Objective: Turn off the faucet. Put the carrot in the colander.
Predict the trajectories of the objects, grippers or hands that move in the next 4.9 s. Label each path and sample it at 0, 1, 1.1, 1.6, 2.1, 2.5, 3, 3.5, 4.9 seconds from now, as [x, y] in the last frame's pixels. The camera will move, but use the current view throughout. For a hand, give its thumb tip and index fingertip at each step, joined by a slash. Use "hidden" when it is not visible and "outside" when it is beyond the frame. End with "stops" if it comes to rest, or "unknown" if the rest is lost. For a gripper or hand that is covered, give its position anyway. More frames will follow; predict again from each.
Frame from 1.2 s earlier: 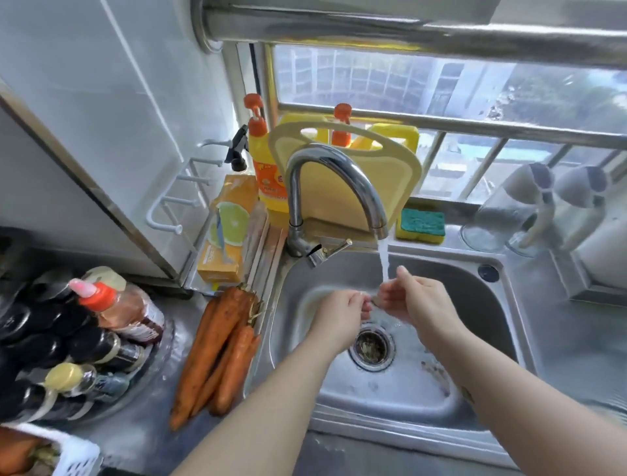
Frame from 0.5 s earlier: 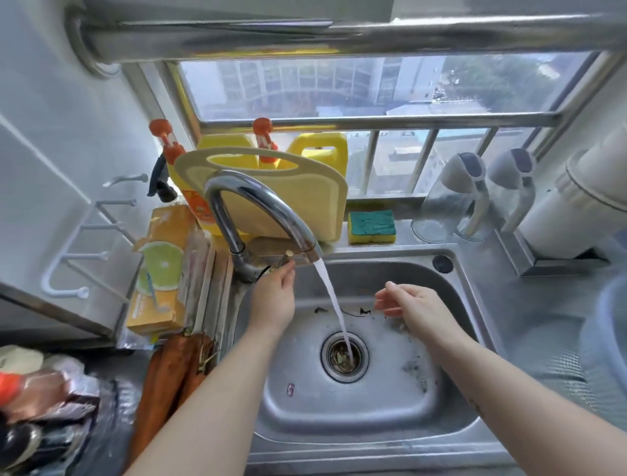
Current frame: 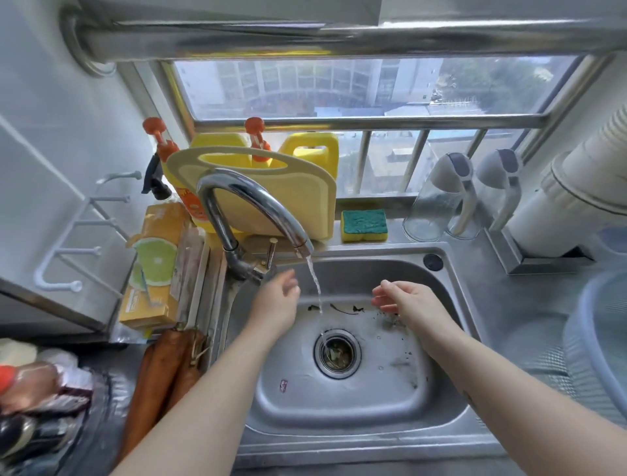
bunch of carrots: [160, 383] [160, 383] [170, 392] [181, 402] [194, 403] [189, 404] [248, 383] [406, 351] outside
left hand: [296, 283]/[294, 267] [199, 371]/[182, 335] [186, 377]/[147, 348] [187, 380]/[157, 380] [186, 384]/[147, 379] [176, 386]/[143, 372] [236, 361]/[213, 343] [407, 323]/[424, 344] outside
right hand: [382, 281]/[371, 293] [267, 387]/[266, 377] [238, 394]/[236, 390] [185, 402]/[197, 407] [193, 399]/[193, 408] [183, 400]/[179, 415] [229, 379]/[233, 379] [409, 330]/[404, 343] outside

